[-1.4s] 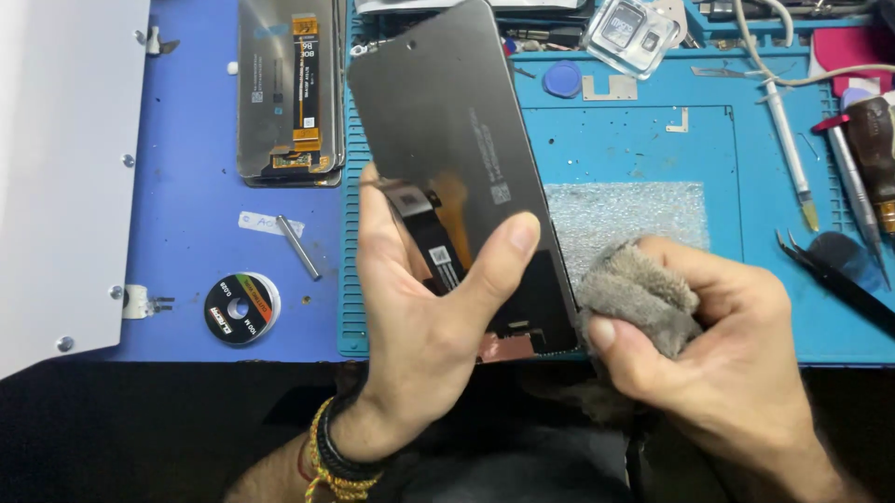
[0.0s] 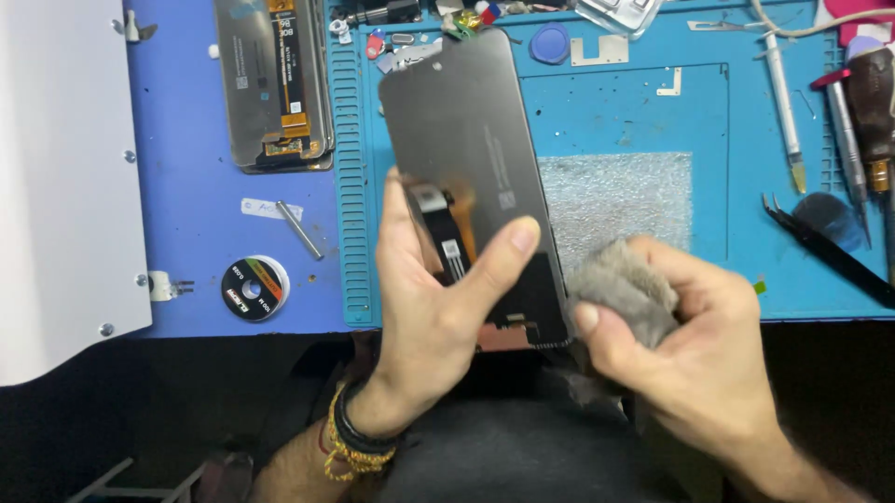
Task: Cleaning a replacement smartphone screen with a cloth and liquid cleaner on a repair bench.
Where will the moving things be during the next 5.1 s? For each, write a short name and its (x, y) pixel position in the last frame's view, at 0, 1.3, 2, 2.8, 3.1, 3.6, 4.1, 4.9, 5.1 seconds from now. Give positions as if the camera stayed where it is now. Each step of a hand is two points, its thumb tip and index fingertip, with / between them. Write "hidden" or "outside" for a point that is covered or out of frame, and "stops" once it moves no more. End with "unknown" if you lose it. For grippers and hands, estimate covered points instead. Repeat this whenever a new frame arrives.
smartphone screen with flex cable and copper foil: (475, 193) (494, 250) (494, 236) (519, 282) (525, 299) (536, 312) (538, 321) (530, 335) (535, 334)
grey cleaning cloth: (622, 300) (635, 266) (637, 292) (645, 278) (653, 261) (665, 257) (668, 237) (680, 224) (701, 235)
left hand: (534, 233)/(480, 166) (546, 242)/(504, 173) (535, 200)/(479, 144) (558, 246)/(501, 187) (577, 277)/(517, 203) (585, 290)/(532, 212) (576, 289)/(523, 217) (576, 302)/(521, 224) (582, 318)/(534, 236)
right hand: (583, 299)/(598, 308) (589, 268)/(603, 268) (595, 300)/(606, 299) (606, 272)/(623, 284) (622, 246)/(626, 247) (638, 244)/(645, 256) (620, 241)/(624, 246) (626, 236)/(629, 235) (649, 251)/(656, 250)

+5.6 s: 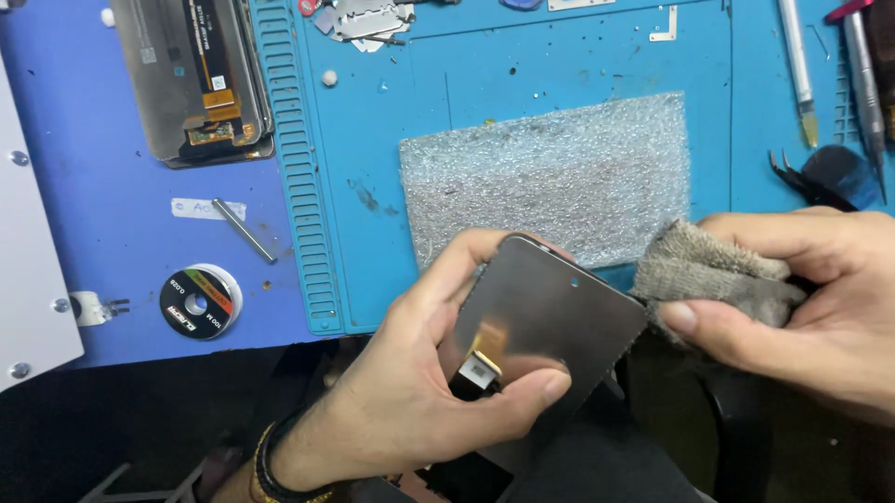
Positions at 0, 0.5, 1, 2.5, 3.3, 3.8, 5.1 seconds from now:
smartphone screen with flex cable and copper foil: (510, 374) (512, 373) (499, 384) (523, 407) (524, 402) (528, 404) (498, 362)
grey cleaning cloth: (713, 284) (712, 276) (690, 287) (667, 278) (695, 266) (659, 242) (664, 221)
left hand: (558, 375)/(542, 275) (563, 373)/(548, 288) (556, 388)/(541, 315) (563, 428)/(569, 302) (573, 414)/(580, 308) (580, 405)/(565, 317) (564, 368)/(544, 287)
right hand: (660, 312)/(662, 318) (657, 298)/(662, 307) (639, 318)/(653, 334) (634, 295)/(634, 307) (639, 301)/(651, 307) (608, 272)/(635, 287) (609, 246)/(633, 260)

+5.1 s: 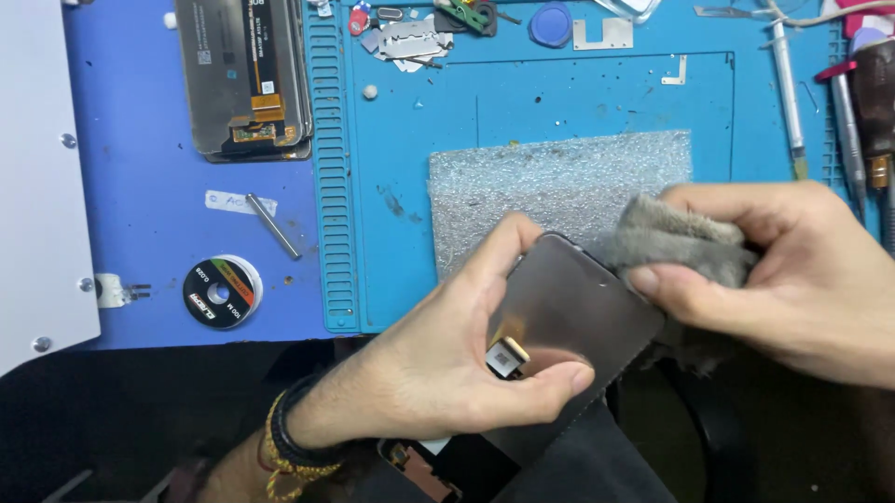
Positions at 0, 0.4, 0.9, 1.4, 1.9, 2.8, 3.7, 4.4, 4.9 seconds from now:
smartphone screen with flex cable and copper foil: (526, 369) (541, 398) (536, 393) (539, 386) (518, 365) (540, 421) (526, 384) (461, 136) (451, 134)
grey cleaning cloth: (677, 249) (654, 225) (648, 208) (653, 203) (674, 226) (728, 222) (695, 267) (689, 268) (689, 256)
left hand: (589, 377)/(571, 301) (597, 395)/(576, 311) (590, 389)/(566, 308) (600, 383)/(573, 300) (582, 369)/(556, 291) (599, 405)/(583, 307) (571, 445)/(576, 226) (521, 144)/(511, 96) (553, 165)/(519, 169)
right hand: (625, 269)/(646, 284) (618, 257)/(656, 277) (608, 243)/(628, 258) (612, 235)/(639, 253) (618, 245)/(655, 266) (680, 233)/(683, 246) (655, 294)/(642, 280) (674, 272)/(658, 252) (646, 254)/(651, 267)

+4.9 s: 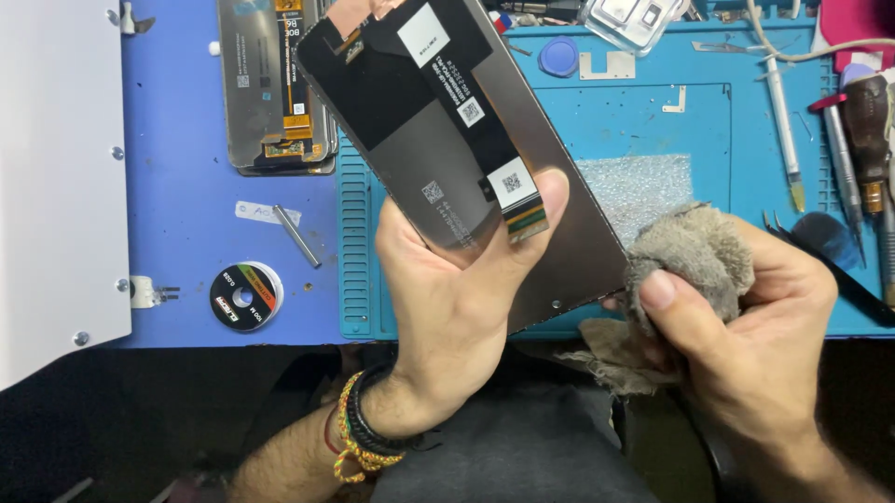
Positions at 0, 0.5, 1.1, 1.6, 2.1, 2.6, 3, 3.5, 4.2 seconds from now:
smartphone screen with flex cable and copper foil: (467, 156) (469, 142) (453, 153) (493, 169) (482, 189) (518, 228) (526, 237) (489, 194) (474, 174)
grey cleaning cloth: (685, 272) (673, 274) (678, 274) (686, 254) (637, 255) (665, 246) (669, 237) (640, 291) (637, 317)
left hand: (557, 185)/(527, 188) (554, 183)/(523, 160) (554, 184)/(508, 205) (583, 215)/(547, 205) (557, 229)/(536, 210) (600, 299)/(583, 255) (610, 320)/(600, 267) (566, 255)/(542, 242) (547, 221)/(522, 219)
right hand: (645, 270)/(650, 283) (635, 276)/(640, 264) (640, 267)/(644, 269) (640, 256)/(653, 255) (598, 248)/(603, 244) (631, 230)/(642, 249) (641, 212)/(638, 207) (599, 288)/(610, 294) (597, 321)/(610, 334)

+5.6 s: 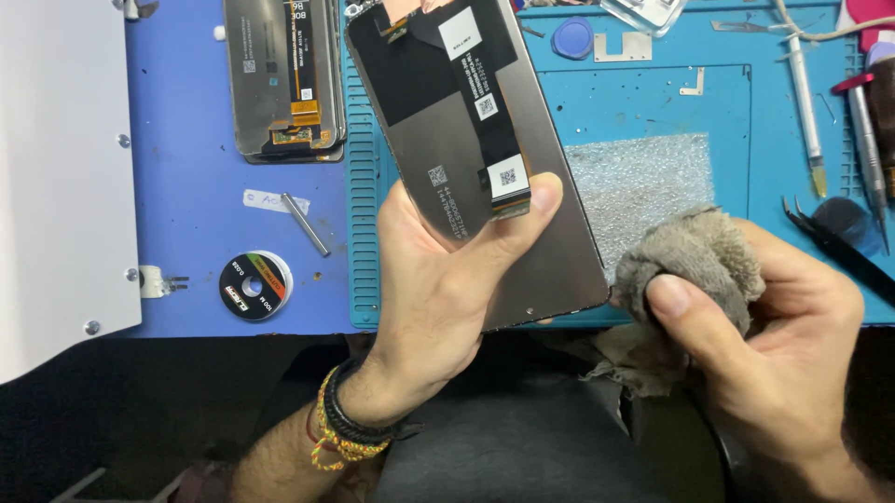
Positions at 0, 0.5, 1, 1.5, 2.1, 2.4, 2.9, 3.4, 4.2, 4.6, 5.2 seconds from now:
smartphone screen with flex cable and copper foil: (478, 151) (476, 149) (484, 150) (478, 149) (444, 155) (457, 159) (472, 164) (476, 158) (493, 163) (518, 176) (532, 179)
grey cleaning cloth: (688, 279) (679, 283) (672, 278) (719, 282) (774, 251) (731, 267) (680, 258) (693, 253) (737, 300) (705, 275) (695, 274)
left hand: (551, 181)/(538, 192) (556, 185)/(541, 188) (560, 185)/(541, 196) (554, 181)/(547, 178) (514, 185)/(496, 175) (523, 188)/(507, 171) (544, 199)/(533, 174) (552, 197)/(529, 174) (547, 202)/(545, 176) (590, 224)/(574, 189) (602, 225)/(595, 203)
right hand: (662, 282)/(659, 284) (621, 291)/(641, 255) (643, 274)/(642, 299) (692, 282)/(697, 321) (749, 236)/(749, 275) (696, 243)/(679, 262) (619, 257)/(632, 277) (646, 249)/(656, 275) (687, 305)/(693, 311) (650, 273)/(656, 273) (637, 285)/(660, 303)

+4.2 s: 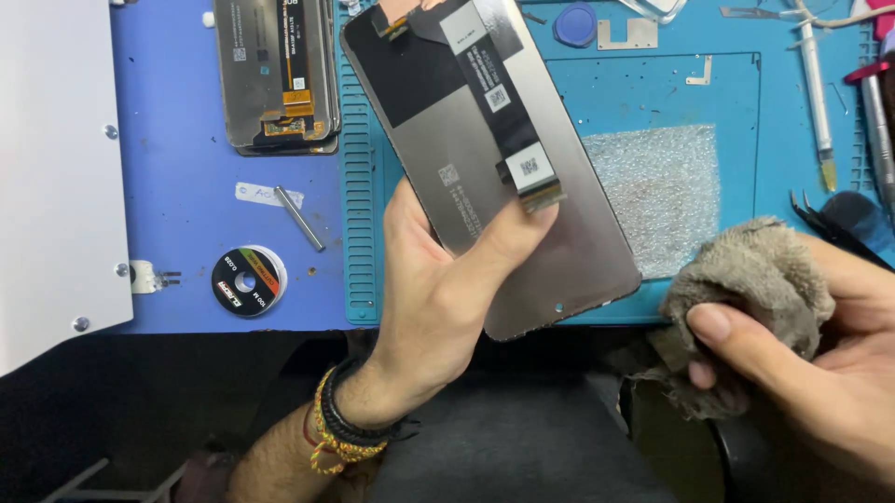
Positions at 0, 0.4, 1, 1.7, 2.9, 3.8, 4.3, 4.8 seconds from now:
smartphone screen with flex cable and copper foil: (492, 159) (519, 174) (533, 177) (536, 179) (622, 300) (575, 381) (433, 314) (485, 291)
grey cleaning cloth: (744, 300) (712, 275) (702, 274) (693, 288) (848, 161) (745, 258) outside outside
left hand: (549, 200)/(547, 173) (594, 224)/(578, 186) (607, 225)/(599, 202) (593, 230)/(596, 211) (662, 348)/(673, 337) (553, 430)/(497, 397) (450, 362)/(460, 316) (466, 324)/(527, 217)
right hand: (693, 304)/(698, 311) (655, 273)/(661, 272) (641, 285)/(664, 303) (634, 299)/(664, 314) (775, 169)/(780, 170) (694, 275)/(681, 293) unknown

